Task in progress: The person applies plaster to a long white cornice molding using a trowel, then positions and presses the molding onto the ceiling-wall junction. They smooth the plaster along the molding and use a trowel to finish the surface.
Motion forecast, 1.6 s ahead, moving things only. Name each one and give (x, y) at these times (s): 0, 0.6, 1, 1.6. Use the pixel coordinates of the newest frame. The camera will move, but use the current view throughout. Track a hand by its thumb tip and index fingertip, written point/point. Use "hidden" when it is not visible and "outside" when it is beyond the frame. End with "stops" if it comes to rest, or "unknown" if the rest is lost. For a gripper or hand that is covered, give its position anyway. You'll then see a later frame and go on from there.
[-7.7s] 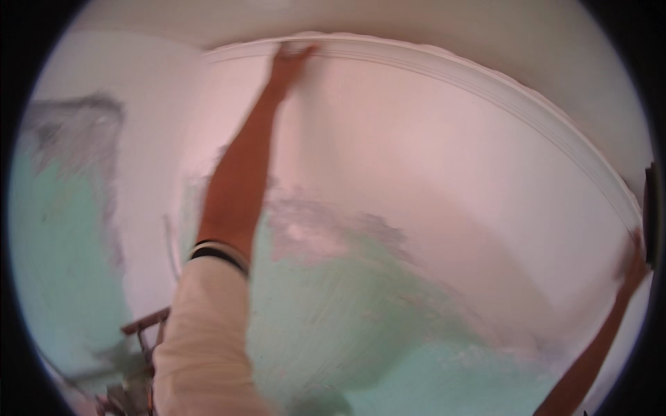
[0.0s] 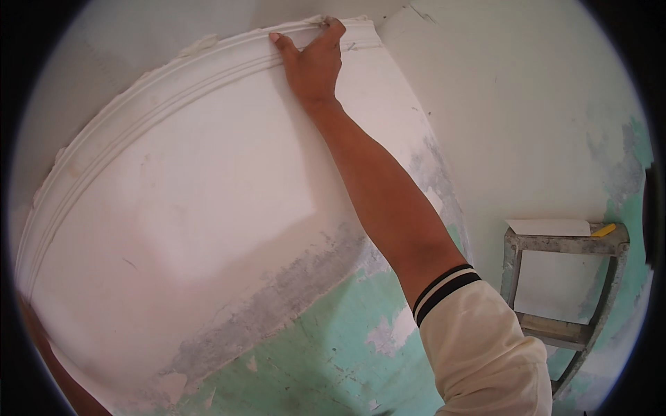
long white cornice molding: (88, 151) (50, 209) (39, 234) (33, 248)
right hand: (272, 36)/(333, 21) (138, 98)/(234, 46) (112, 118)/(207, 65) (53, 276)/(30, 250)

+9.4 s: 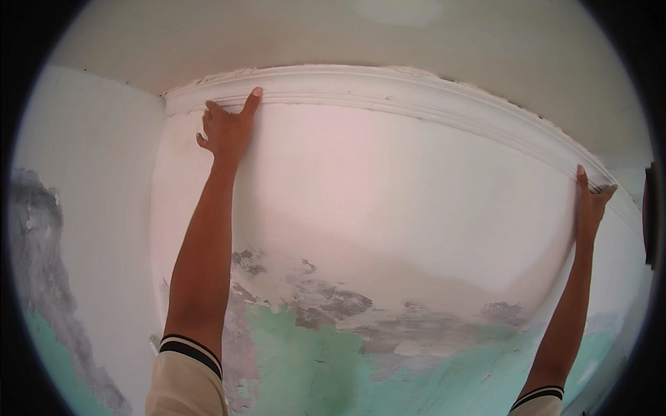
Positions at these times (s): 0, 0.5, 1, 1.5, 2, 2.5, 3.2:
long white cornice molding: (458, 104) (464, 111) (477, 112) (480, 115) (500, 123) (426, 98) (409, 93)
right hand: (580, 168)/(614, 187) (575, 166)/(612, 185) (557, 155)/(602, 175) (553, 146)/(602, 171) (538, 142)/(590, 170) (549, 143)/(597, 166) (556, 149)/(590, 167)

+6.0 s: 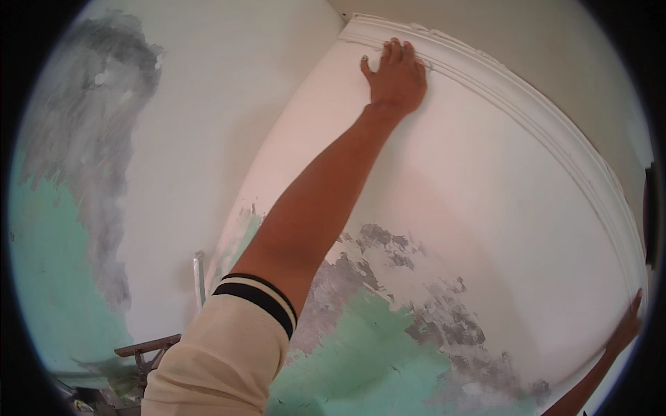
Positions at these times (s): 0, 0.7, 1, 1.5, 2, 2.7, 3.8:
long white cornice molding: (562, 140) (621, 232) (633, 248) hidden hidden hidden hidden
left hand: (419, 62)/(405, 43) (539, 134)/(508, 87) (570, 156)/(527, 96) (590, 176)/(555, 120) (610, 211)/(576, 161) (640, 252)/(636, 209) unknown

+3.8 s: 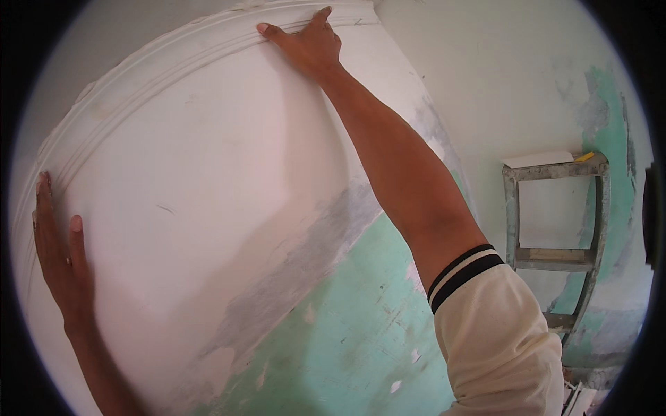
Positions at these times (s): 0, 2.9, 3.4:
right hand: (257, 33)/(332, 14) outside unknown

